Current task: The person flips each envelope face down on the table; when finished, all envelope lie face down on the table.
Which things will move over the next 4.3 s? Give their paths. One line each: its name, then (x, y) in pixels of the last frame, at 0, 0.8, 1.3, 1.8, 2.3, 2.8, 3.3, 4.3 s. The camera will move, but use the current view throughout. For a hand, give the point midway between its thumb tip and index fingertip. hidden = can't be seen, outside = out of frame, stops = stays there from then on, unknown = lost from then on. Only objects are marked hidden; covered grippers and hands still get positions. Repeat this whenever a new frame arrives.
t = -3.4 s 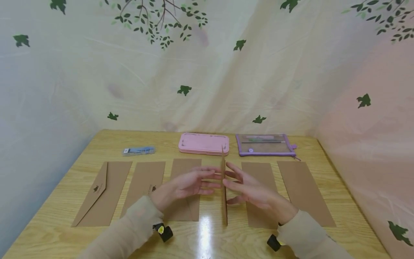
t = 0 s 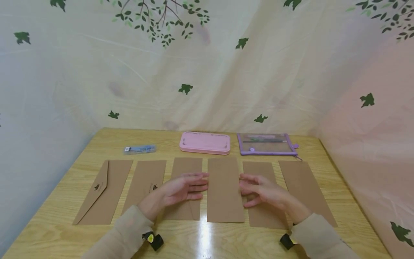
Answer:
right hand: (241, 181) (243, 181) (242, 176) (229, 162) (213, 161) (205, 170) (204, 171) (201, 175)

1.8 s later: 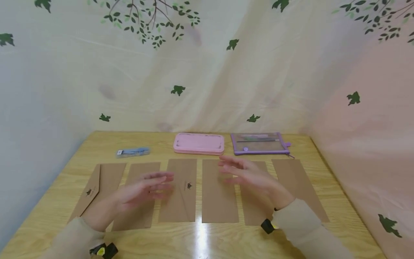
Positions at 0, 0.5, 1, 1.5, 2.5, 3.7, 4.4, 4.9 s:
left hand: (170, 177) (162, 174) (160, 180) (161, 180) (162, 181) (162, 180) (158, 175) (161, 175)
right hand: (223, 162) (207, 162) (199, 171) (199, 173) (195, 176) (195, 177) (193, 176) (187, 176)

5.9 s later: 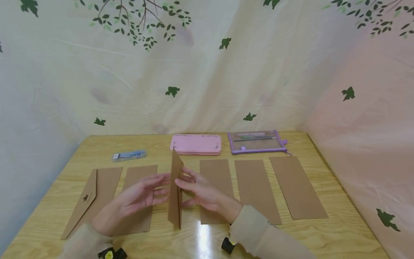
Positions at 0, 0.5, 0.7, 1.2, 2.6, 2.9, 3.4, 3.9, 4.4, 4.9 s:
left hand: (168, 177) (174, 178) (175, 179) (174, 179) (158, 180) (156, 181) (155, 181) (155, 181) (154, 181) (138, 178)
right hand: (179, 173) (180, 174) (179, 174) (179, 174) (186, 178) (191, 181) (192, 183) (193, 182) (191, 184) (185, 183)

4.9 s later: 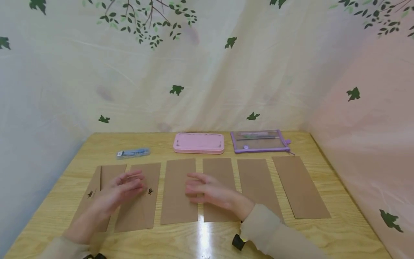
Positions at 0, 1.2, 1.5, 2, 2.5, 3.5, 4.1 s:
left hand: (142, 176) (126, 179) (128, 179) (128, 179) (128, 178) stops
right hand: (189, 181) (163, 178) (167, 177) (168, 175) (157, 179) stops

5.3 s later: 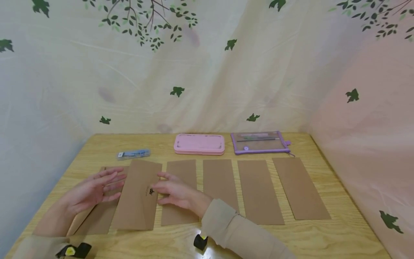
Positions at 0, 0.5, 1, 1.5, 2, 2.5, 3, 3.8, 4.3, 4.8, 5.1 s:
left hand: (120, 172) (119, 172) (122, 170) (124, 171) (128, 171) (134, 174) (135, 178) (128, 177) (123, 177) stops
right hand: (155, 180) (154, 179) (154, 179) (152, 180) (146, 180) (141, 179) (143, 181) (151, 184) (156, 190) (157, 185) (157, 185)

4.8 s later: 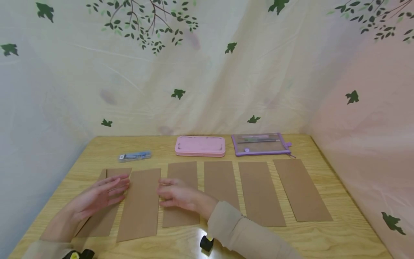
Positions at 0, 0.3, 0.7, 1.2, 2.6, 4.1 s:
left hand: (125, 179) (126, 179) (122, 177) (90, 175) (94, 185) (94, 188)
right hand: (158, 186) (158, 187) (158, 185) (142, 177) (114, 197) (113, 197)

